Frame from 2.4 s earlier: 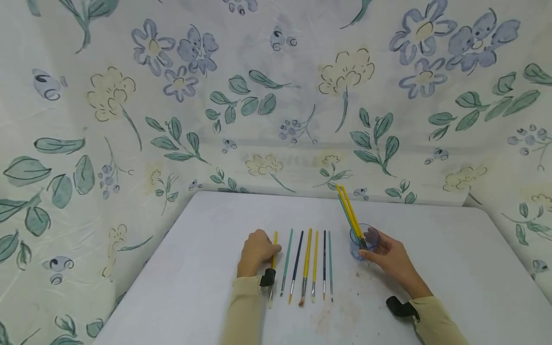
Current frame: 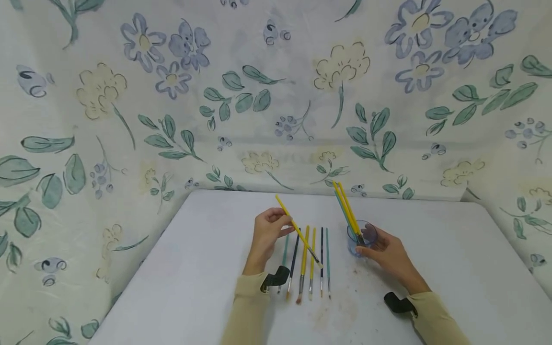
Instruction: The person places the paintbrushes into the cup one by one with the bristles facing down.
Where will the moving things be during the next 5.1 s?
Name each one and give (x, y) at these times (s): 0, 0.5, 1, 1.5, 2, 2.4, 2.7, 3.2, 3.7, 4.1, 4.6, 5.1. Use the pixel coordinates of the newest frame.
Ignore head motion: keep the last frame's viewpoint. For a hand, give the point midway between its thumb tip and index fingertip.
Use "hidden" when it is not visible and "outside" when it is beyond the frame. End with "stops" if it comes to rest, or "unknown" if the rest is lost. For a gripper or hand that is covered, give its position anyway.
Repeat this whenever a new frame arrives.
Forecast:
yellow paintbrush with pale bristles: (299, 232) (307, 222) (318, 205) (331, 203) (345, 203) (352, 209) (355, 214) (358, 217) (370, 216) stops
left hand: (276, 216) (283, 207) (296, 193) (308, 188) (323, 188) (334, 194) (338, 199) (342, 205) (343, 205) (327, 199) (281, 204) (269, 222)

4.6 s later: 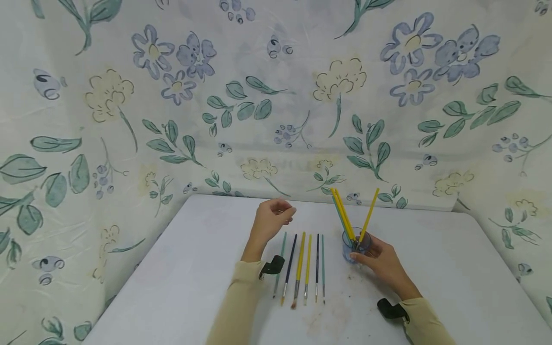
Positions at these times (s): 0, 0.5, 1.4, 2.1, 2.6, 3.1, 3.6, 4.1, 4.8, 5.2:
teal paintbrush: (279, 265) (279, 265) (279, 265) (279, 265) (269, 262) (268, 265) (276, 262) (285, 256) (297, 241) (302, 234)
left hand: (280, 208) (267, 227) (266, 239) (267, 248) (266, 249) (264, 253) (269, 244) (273, 235) (278, 224) (281, 220)

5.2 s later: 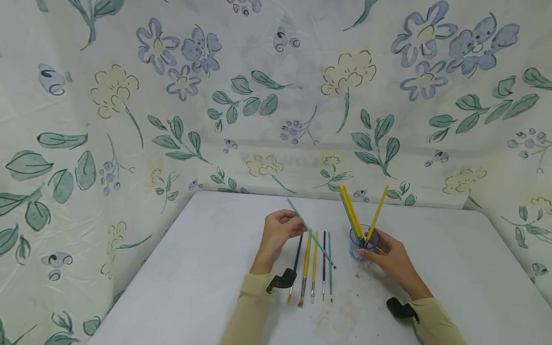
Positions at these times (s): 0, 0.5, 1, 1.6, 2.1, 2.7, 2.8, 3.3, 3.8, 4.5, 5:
teal paintbrush: (311, 233) (316, 229) (322, 221) (332, 212) (339, 216) (341, 220) (342, 221) (344, 223) (349, 222) stops
left hand: (287, 218) (289, 215) (295, 209) (307, 201) (314, 203) (319, 207) (319, 208) (322, 211) (323, 212) (303, 214) (287, 224)

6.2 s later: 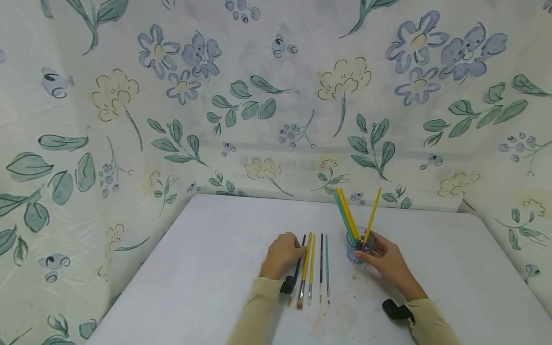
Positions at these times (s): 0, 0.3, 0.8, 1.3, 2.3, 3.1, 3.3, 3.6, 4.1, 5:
wide yellow paintbrush with brown bristles: (305, 269) (304, 269) (299, 271) (302, 269) (296, 266) (301, 259) (303, 256) (303, 253) (305, 250) (306, 240)
left hand: (288, 248) (291, 252) (292, 253) (294, 253) (292, 245) (296, 239) (297, 236) (296, 233) (298, 229) (299, 221)

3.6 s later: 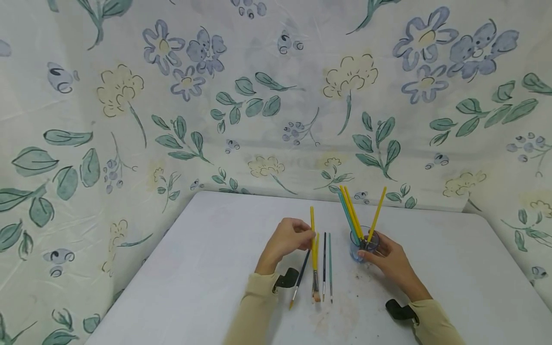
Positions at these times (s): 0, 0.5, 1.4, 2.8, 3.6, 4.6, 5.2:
wide yellow paintbrush with brown bristles: (315, 252) (319, 248) (326, 237) (331, 229) (330, 220) (338, 224) (342, 228)
left hand: (300, 232) (302, 227) (303, 220) (306, 216) (307, 212) (315, 216) (320, 219)

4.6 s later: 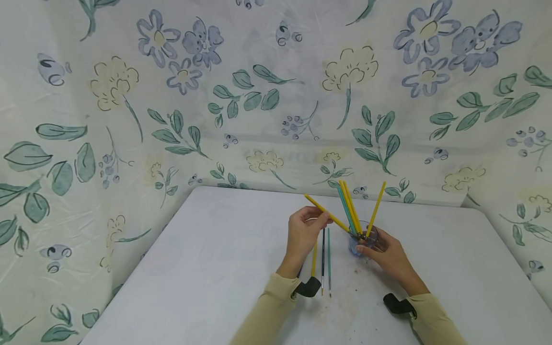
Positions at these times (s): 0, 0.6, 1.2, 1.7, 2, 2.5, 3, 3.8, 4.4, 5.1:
dark blue paintbrush with golden tip: (301, 267) (301, 267) (301, 267) (301, 267) (301, 267) (299, 266) (292, 267) (313, 241) (322, 226) (333, 202)
left hand: (313, 212) (319, 214) (306, 213) (289, 233) (290, 245) (289, 249) (285, 250) (291, 222) (296, 210) (310, 192)

